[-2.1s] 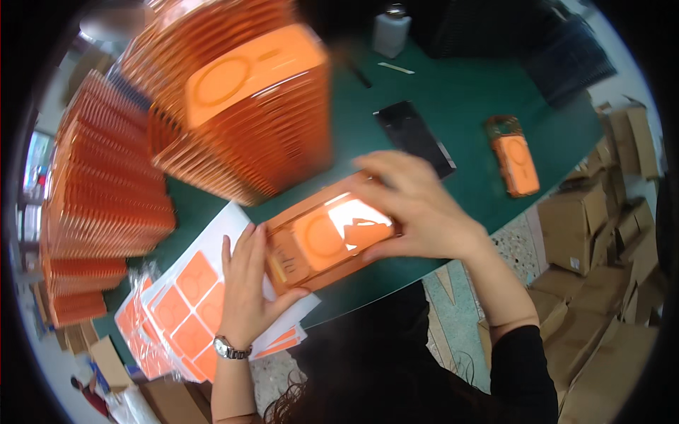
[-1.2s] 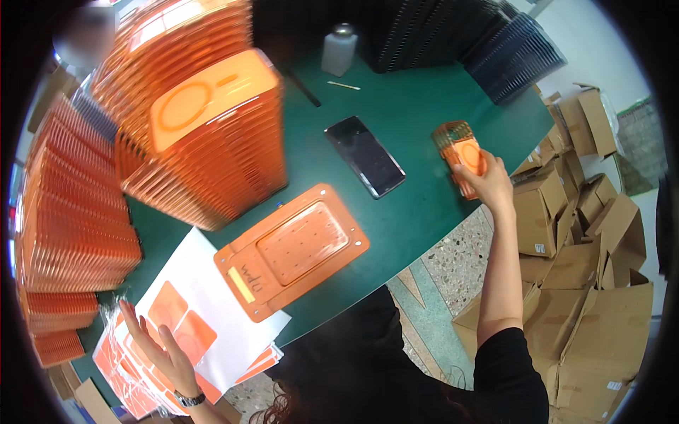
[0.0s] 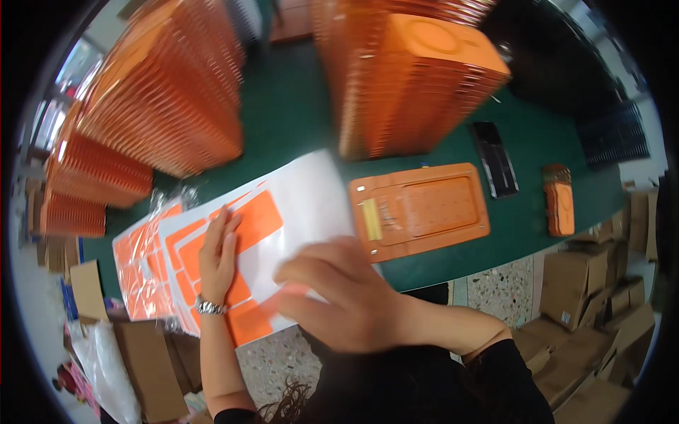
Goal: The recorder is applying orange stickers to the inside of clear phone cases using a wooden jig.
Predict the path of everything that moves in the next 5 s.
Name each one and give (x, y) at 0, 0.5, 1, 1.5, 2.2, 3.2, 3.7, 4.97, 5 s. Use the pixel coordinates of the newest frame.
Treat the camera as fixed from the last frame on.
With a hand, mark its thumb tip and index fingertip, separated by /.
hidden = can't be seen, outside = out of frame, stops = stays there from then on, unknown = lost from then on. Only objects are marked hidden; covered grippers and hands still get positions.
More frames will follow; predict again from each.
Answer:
clear orange phone case: (433, 45) (433, 45) (431, 48) (387, 140) (418, 209) (420, 209) (563, 214) (558, 196) (554, 194)
orange sticker: (292, 290) (434, 204) (425, 206) (450, 188) (429, 208) (428, 208) (558, 228) (560, 202) (557, 199)
white sticker backing sheet: (276, 244) (331, 249) stops
left hand: (229, 233)/(225, 209) (290, 92)/(283, 36) (332, 72)/(333, 57) (239, 222)/(227, 208) (371, 260)/(361, 226) (382, 259)/(370, 178) (246, 245)/(217, 214) (268, 280)/(234, 245) (266, 284)/(230, 248)
right hand: (301, 309)/(292, 305) (455, 239)/(453, 225) (444, 237)/(445, 230) (431, 223)/(438, 227) (466, 187)/(457, 186) (436, 246)/(433, 176) (594, 263)/(532, 189) (553, 204)/(571, 199) (551, 204)/(569, 199)

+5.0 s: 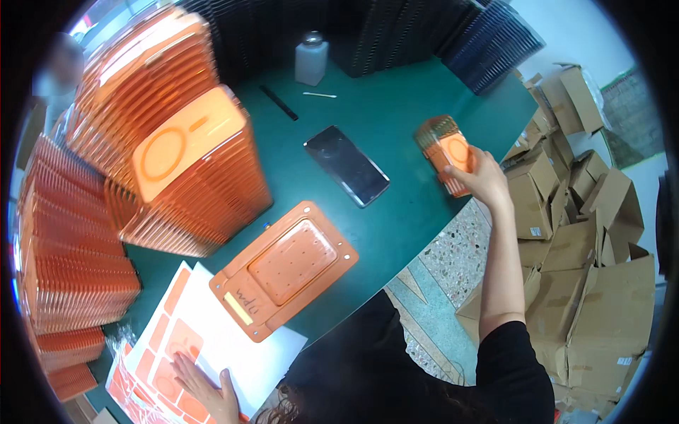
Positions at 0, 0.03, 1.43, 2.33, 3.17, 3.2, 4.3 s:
orange sticker: (185, 339) (185, 339) (181, 353) (181, 356) (156, 361) (165, 351) (284, 276)
white sticker backing sheet: (228, 344) (228, 344) (213, 370) (214, 368) (242, 378) (231, 367) (221, 343)
left hand: (221, 371)/(180, 356) (221, 374)/(179, 359) (242, 378)/(219, 371) (223, 368)/(175, 354) (221, 376)/(176, 356) (215, 376)/(175, 357) (73, 305)/(66, 274)
right hand: (445, 167)/(468, 146) (443, 168)/(465, 147) (196, 354)/(194, 352) (181, 349)/(169, 348) (162, 341)/(160, 333) (172, 328)/(168, 320) (272, 267)/(259, 259)

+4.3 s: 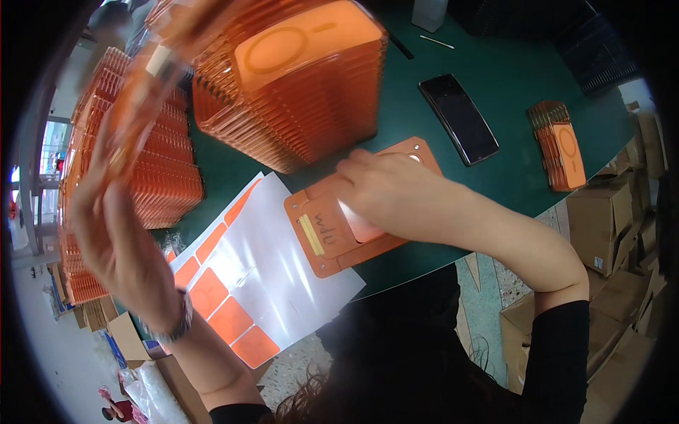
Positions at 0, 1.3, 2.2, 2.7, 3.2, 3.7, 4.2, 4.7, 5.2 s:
clear orange phone case: (154, 79) (364, 207) (355, 214) (584, 182) (594, 186) (587, 130) (557, 140) (553, 138) (566, 149)
orange sticker: (369, 212) (379, 201) (374, 205) (562, 206) (569, 209) (581, 140) (558, 146) (558, 140) hidden
orange sticker: (255, 347) (255, 347) (255, 347) (255, 347) (255, 347) (255, 347) (255, 347) (255, 347) (241, 353)
left hand: (108, 200)/(109, 164) (311, 259)/(271, 224) (334, 275)/(265, 197) (287, 290)/(253, 256) unknown
right hand: (360, 198)/(347, 187) (415, 159)/(411, 161) (397, 240)/(361, 171) (614, 243)/(540, 160) (621, 252)/(551, 163) (571, 149)/(590, 133) (554, 157)/(576, 138) (553, 150)/(570, 134) (275, 345)/(259, 341)

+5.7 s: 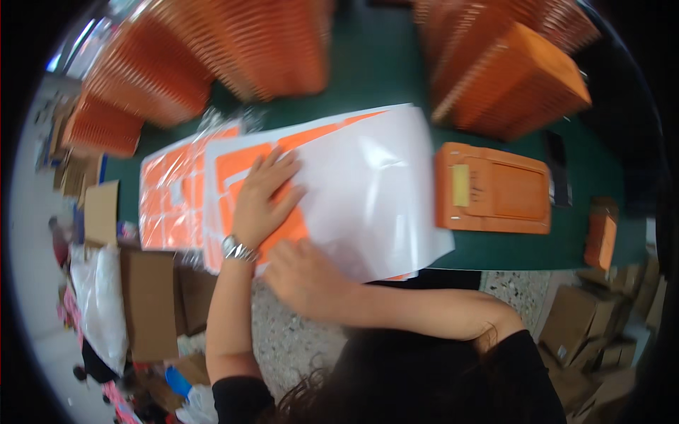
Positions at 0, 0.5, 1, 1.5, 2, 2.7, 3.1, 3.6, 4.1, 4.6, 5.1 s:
clear orange phone case: (546, 61) (546, 61) (538, 61) (524, 56) (488, 190) (485, 191) (490, 193) (620, 209) (605, 227) (608, 238) (608, 238)
orange sticker: (278, 258) (521, 199) (507, 193) (504, 191) (504, 191) (504, 191) (508, 193) (620, 218) (606, 231) hidden hidden
orange sticker: (286, 225) (286, 225) (286, 225) (286, 225) (286, 225) (286, 225) (286, 225) (286, 225) (286, 225) (257, 241) (265, 238)
white sticker backing sheet: (345, 201) (377, 190) (377, 190) (377, 190) (377, 190) (377, 190) (377, 190) (377, 190) (334, 197) (332, 208) (348, 196)
left hand: (300, 189)/(299, 165) (317, 125)/(321, 87) (470, 54)/(467, 41) (389, 66)/(394, 59) (440, 218)/(440, 209) (440, 212)/(417, 150) (445, 226)/(458, 150) (418, 240)/(419, 176) (387, 278)/(392, 242) (247, 165)/(261, 140) (213, 158)/(274, 148)
right hand: (285, 285)/(285, 276) (531, 234)/(535, 222) (518, 230)/(524, 222) (511, 220)/(517, 218) (561, 197)/(553, 193) (530, 207)/(536, 173) (514, 223)/(532, 164) (608, 218)/(630, 217) (605, 232)/(618, 234) (282, 240)/(273, 229) (269, 243)/(267, 235)

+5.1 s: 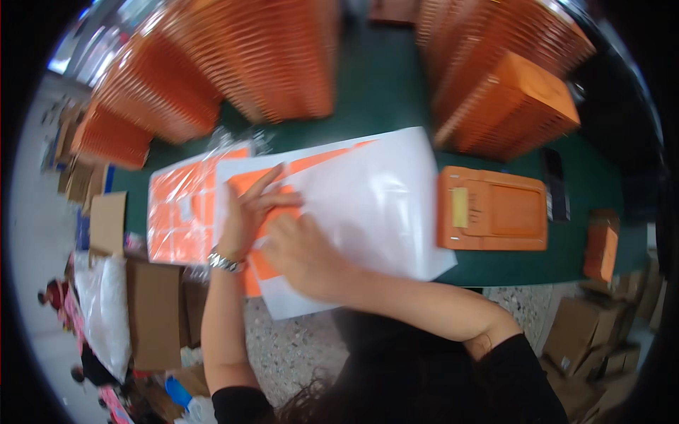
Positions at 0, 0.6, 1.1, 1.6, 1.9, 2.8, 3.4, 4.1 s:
clear orange phone case: (539, 90) (539, 90) (536, 85) (480, 181) (473, 163) (460, 179) (506, 209) (515, 207)
orange sticker: (271, 258) (516, 215) (499, 210) (521, 215) (505, 207) (520, 210) (499, 213) (498, 212)
white sticker backing sheet: (350, 217) (419, 210) stops
left hand: (220, 180)/(279, 171) (356, 113)/(350, 80) (457, 82)/(458, 70) (384, 221)/(374, 214) (393, 216)/(382, 206) (391, 235)/(383, 228) (451, 244)/(453, 189) (439, 246)/(440, 173)
right hand: (275, 263)/(273, 255) (527, 249)/(532, 235) (514, 244)/(517, 236) (536, 229)/(540, 233) (530, 233)/(534, 230) (543, 192)/(536, 194) (532, 194)/(526, 207) (522, 241)/(534, 186)

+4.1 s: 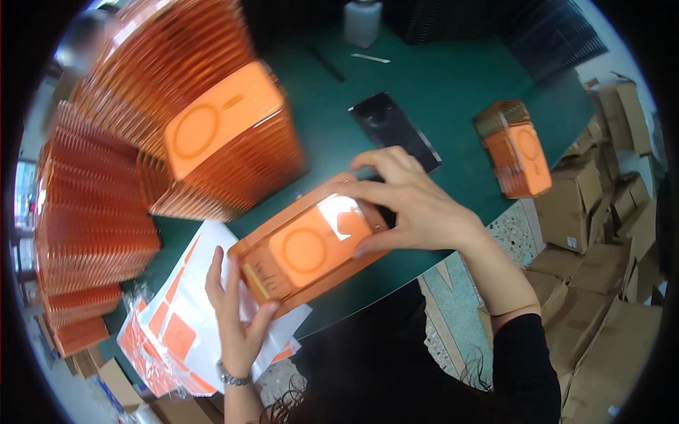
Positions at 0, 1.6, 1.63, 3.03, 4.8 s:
clear orange phone case: (308, 246) (544, 133) (540, 130) (524, 155) (524, 155)
orange sticker: (319, 240) (548, 136) (544, 132) hidden hidden
orange sticker: (177, 336) (177, 336) (177, 336) (177, 336) (244, 339)
white sticker backing sheet: (217, 307) (222, 315) (220, 319) (235, 335) (280, 379)
left hand: (283, 308)/(232, 257) (278, 344)/(243, 319) (278, 344)/(242, 320) (206, 372)/(187, 371) (280, 407)/(278, 401)
right hand: (362, 255)/(334, 190) (539, 147)/(548, 140) (542, 148)/(549, 142) (261, 369)/(229, 343) (221, 329)/(211, 318)

